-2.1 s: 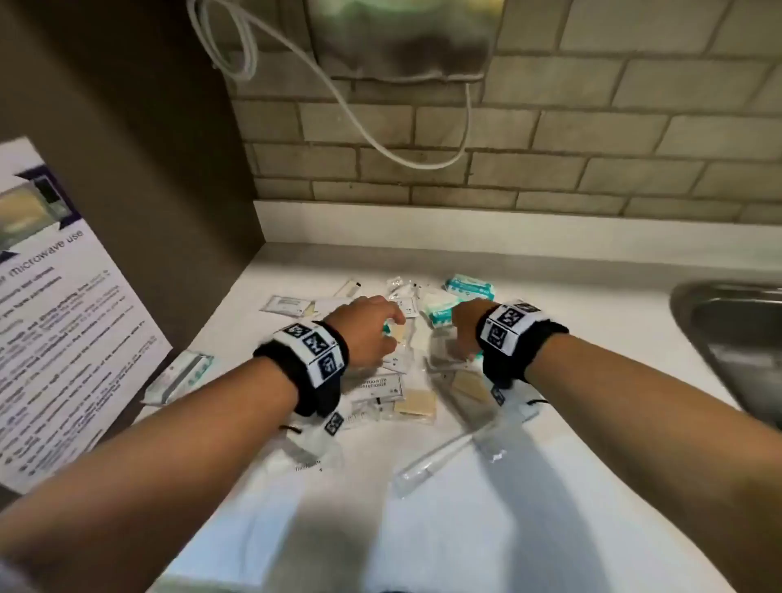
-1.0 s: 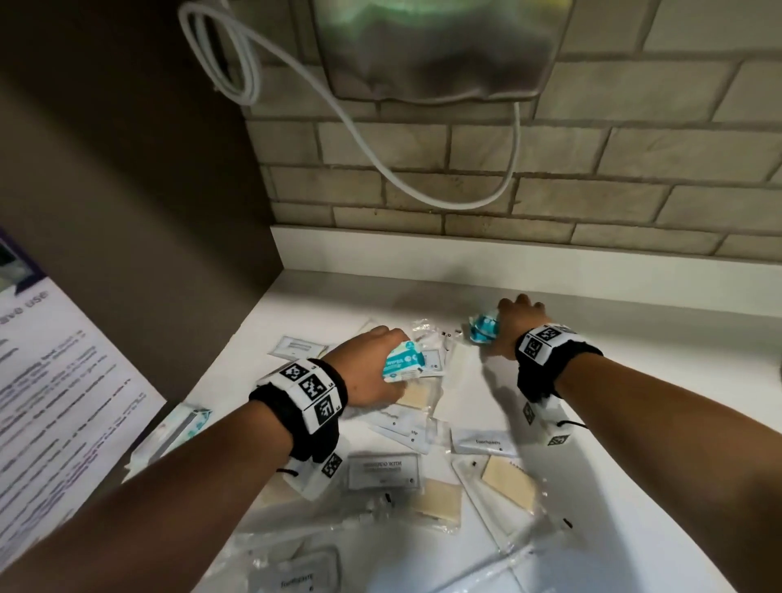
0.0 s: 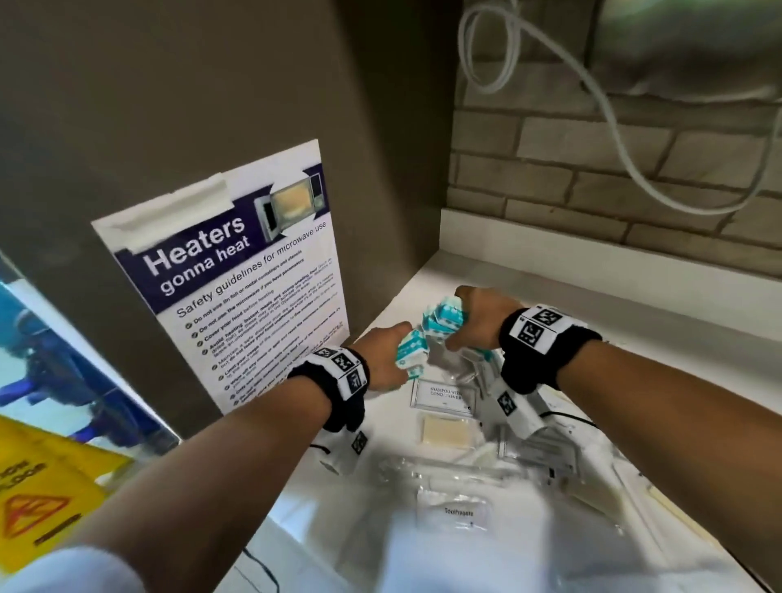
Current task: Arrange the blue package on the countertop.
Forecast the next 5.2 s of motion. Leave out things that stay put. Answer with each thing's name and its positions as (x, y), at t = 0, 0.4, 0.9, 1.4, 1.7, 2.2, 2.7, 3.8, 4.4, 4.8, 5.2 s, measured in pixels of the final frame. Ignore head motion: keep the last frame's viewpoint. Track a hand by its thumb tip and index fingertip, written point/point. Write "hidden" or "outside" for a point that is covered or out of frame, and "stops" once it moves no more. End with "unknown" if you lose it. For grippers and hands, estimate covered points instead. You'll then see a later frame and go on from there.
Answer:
teal and white packets: (412, 352) (417, 305) (409, 344) (396, 388) (387, 386) stops
bunch of teal and white packets: (444, 317) (466, 304) (457, 299) (454, 315) (460, 316) (474, 302) (502, 276) (455, 282) (457, 290) (435, 296) (427, 297)
teal and white packet: (391, 354) (391, 354) (391, 354) (391, 354) (407, 333) (405, 361) stops
left hand: (411, 374)/(408, 349) (411, 324)/(411, 298) (408, 371)/(404, 341) (387, 386)/(396, 361) (418, 356)/(403, 319) (415, 335)/(388, 326) (495, 362)/(490, 332) (406, 317)/(434, 303) (413, 305)/(440, 306) (407, 308)/(434, 304) (409, 313)/(434, 305)
right hand: (445, 346)/(455, 308) (458, 331)/(478, 294) (455, 327)/(473, 300) (451, 349)/(466, 308) (454, 344)/(472, 303) (469, 331)/(484, 300) (498, 303)/(514, 279) (449, 301)/(470, 276) (453, 300)/(470, 278) (436, 298)/(439, 285) (438, 303)/(433, 298)

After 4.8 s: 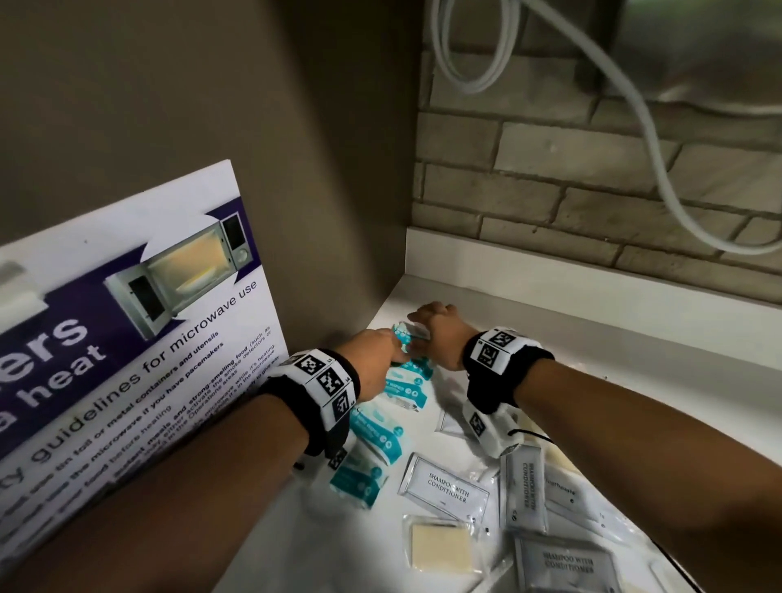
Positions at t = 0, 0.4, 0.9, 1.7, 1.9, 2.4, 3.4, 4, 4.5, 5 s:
teal and white packets: (360, 477) (360, 477) (360, 477) (360, 477) (360, 477) (360, 477) (366, 467) (363, 417) (378, 415) (338, 405)
bunch of teal and white packets: (407, 335) (398, 337) (379, 328) (388, 331) stops
teal and white packet: (376, 433) (376, 433) (376, 433) (376, 433) (389, 440) (378, 399) hidden hidden hidden (356, 391)
white shampoo sachet: (445, 489) (445, 489) (445, 489) (445, 489) (445, 489) (445, 489) (445, 489) (445, 489) (445, 489) (465, 482)
left hand: (377, 365)/(409, 352) (381, 370)/(410, 353) (375, 365)/(388, 350) (368, 390)/(378, 382) (382, 442)/(385, 422) (386, 421)/(369, 384) (361, 489)/(350, 437) (369, 457)/(346, 393) (386, 450)/(378, 392) (444, 486)/(448, 459)
right hand: (410, 342)/(412, 322) (413, 348)/(405, 339) (393, 337)/(398, 331) (399, 374)/(392, 372) (407, 388)/(386, 385) (382, 378)/(377, 382) (382, 419)/(352, 391) (372, 402)/(360, 403) (405, 397)/(382, 381) (533, 474)/(498, 459)

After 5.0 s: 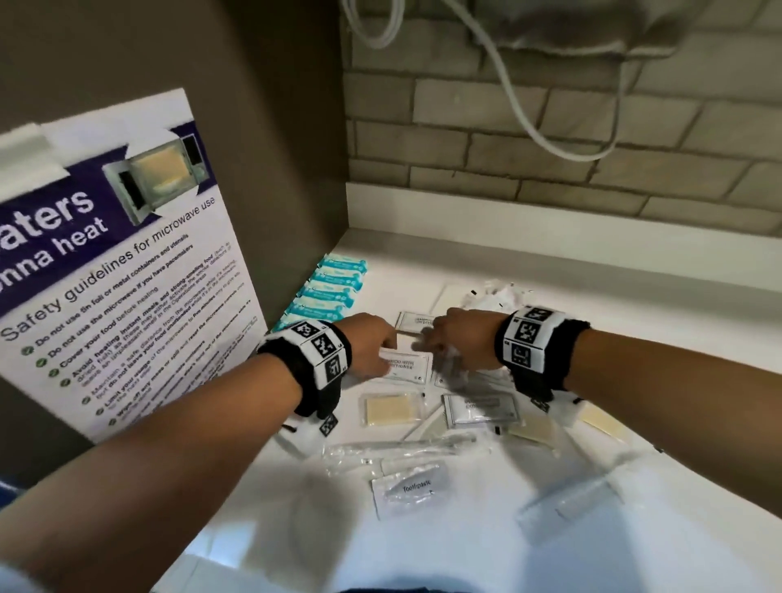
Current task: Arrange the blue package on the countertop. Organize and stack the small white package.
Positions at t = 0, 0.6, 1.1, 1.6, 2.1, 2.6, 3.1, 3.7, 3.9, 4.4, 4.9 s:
white shampoo sachet: (404, 366) (425, 323) (440, 328) (453, 320) (460, 329) (527, 306) (504, 300) (501, 276) (484, 258) (449, 251) (393, 255)
white shampoo sachet: (481, 408) (481, 408) (481, 408) (470, 404) (478, 409) (552, 324) (500, 300) (497, 277) (480, 258) hidden hidden
white shampoo sachet: (415, 323) (475, 319) hidden hidden hidden hidden hidden hidden hidden hidden hidden
white shampoo sachet: hidden hidden hidden (520, 319) (520, 319) (520, 319) (520, 319) (516, 319) (498, 334) (449, 263) hidden
left hand: (388, 368)/(391, 353) (413, 321)/(418, 314) (431, 336)/(428, 318) (449, 322)/(444, 320) (457, 327)/(460, 299) (558, 289)/(547, 290) (498, 290)/(505, 281) (482, 274)/(496, 245) (461, 260)/(478, 229) (445, 249)/(451, 222) (384, 254)/(387, 229)
right hand: (456, 353)/(431, 351) (483, 323)/(479, 311) (495, 390)/(471, 366) (475, 414)/(463, 394) (483, 419)/(474, 397) (531, 309)/(536, 276) (527, 299)/(525, 295) (538, 322)/(532, 306) (528, 332)/(520, 323) (462, 266)/(469, 241) (413, 330)/(423, 308)

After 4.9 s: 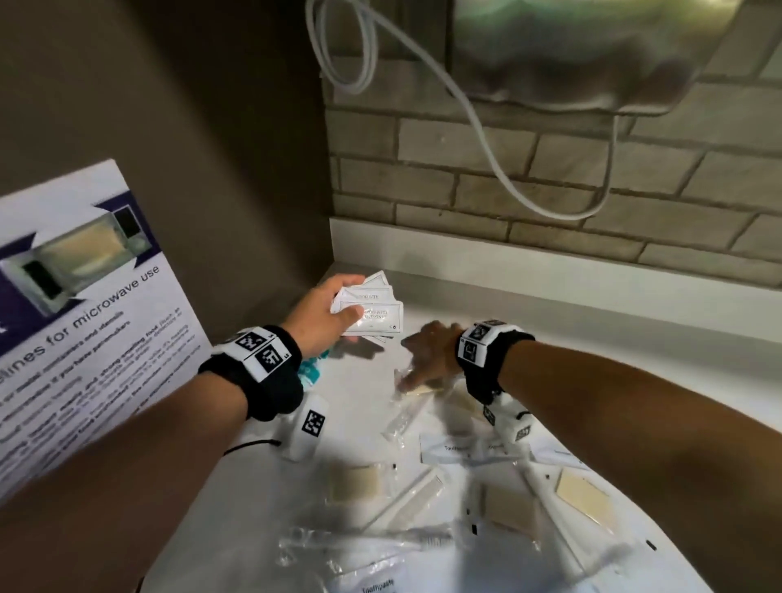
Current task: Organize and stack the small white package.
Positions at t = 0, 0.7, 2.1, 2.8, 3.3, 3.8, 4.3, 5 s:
white shampoo sachet: (369, 309) (441, 360) (426, 392) (421, 386) (403, 329) stops
small yellow package: (418, 385) hidden hidden (500, 478) (500, 478) (500, 478) (500, 478) (491, 465)
left hand: (359, 309)/(364, 280) (431, 364)/(442, 331) (417, 408)/(420, 380) (402, 383)/(404, 376) (391, 319)/(378, 300) (388, 322)/(378, 327) (388, 320)/(374, 297) (365, 487)/(363, 465)
right hand: (388, 392)/(403, 361) (488, 497)/(498, 445) (433, 412)/(439, 387) (445, 399)/(439, 384) (420, 340)/(425, 330) (418, 342)/(424, 342) (423, 350)/(436, 320) (499, 480)/(493, 452)

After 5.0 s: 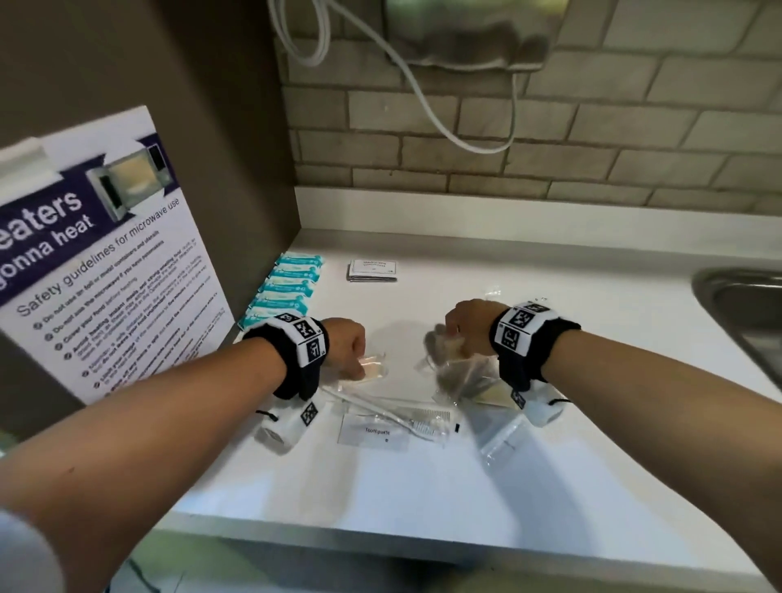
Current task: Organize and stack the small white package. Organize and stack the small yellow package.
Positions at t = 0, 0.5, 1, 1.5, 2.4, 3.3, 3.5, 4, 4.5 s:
small yellow package: (367, 367) (473, 346) hidden hidden (511, 290) (492, 295) (481, 284) (391, 287) (387, 318)
small yellow package: hidden hidden hidden hidden (523, 364) (519, 347) (508, 302) hidden hidden
small yellow package: (455, 346) (548, 317) hidden hidden hidden hidden hidden hidden hidden
left hand: (362, 371)/(357, 359) (474, 349)/(481, 332) (483, 394)/(481, 377) (506, 412)/(495, 381) (516, 287)/(515, 273) (482, 289)/(496, 276) (468, 279)/(483, 266) (410, 296)/(404, 282) (383, 315)/(391, 293)
right hand: (461, 349)/(455, 335) (551, 317)/(549, 308) (518, 365)/(518, 355) (524, 354)/(521, 337) (538, 381)/(527, 347) (552, 358)/(542, 332) (524, 322)/(517, 280) (401, 322)/(398, 268) (404, 337)/(398, 301)

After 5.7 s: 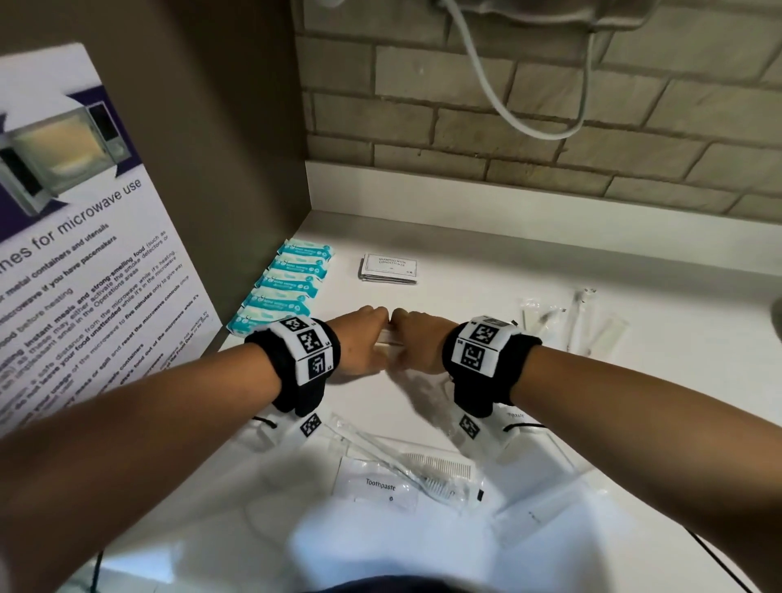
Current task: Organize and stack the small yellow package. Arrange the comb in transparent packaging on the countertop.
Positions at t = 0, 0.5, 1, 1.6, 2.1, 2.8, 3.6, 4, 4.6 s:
small yellow package: (390, 340) (390, 340) (389, 341) (389, 287) (381, 304) (380, 296) (381, 296) (390, 304) (390, 304)
toothbrush in clear wrapper: (397, 461) (397, 461) (397, 461) (397, 461) (397, 461) (397, 461) (397, 461) (397, 461) (434, 440)
left hand: (387, 360)/(383, 335) (380, 353)/(384, 330) (381, 353)/(382, 334) (379, 299)/(383, 280) (372, 307)/(364, 294) (378, 296)/(362, 292) (375, 289)/(355, 281) (408, 313)/(392, 294) (419, 445)/(417, 438)
right hand: (392, 361)/(396, 331) (402, 355)/(400, 332) (396, 358)/(403, 332) (401, 303)/(409, 281) (389, 313)/(399, 306) (391, 305)/(398, 311) (392, 301)/(403, 306) (436, 316)/(462, 324) (516, 407)/(506, 351)

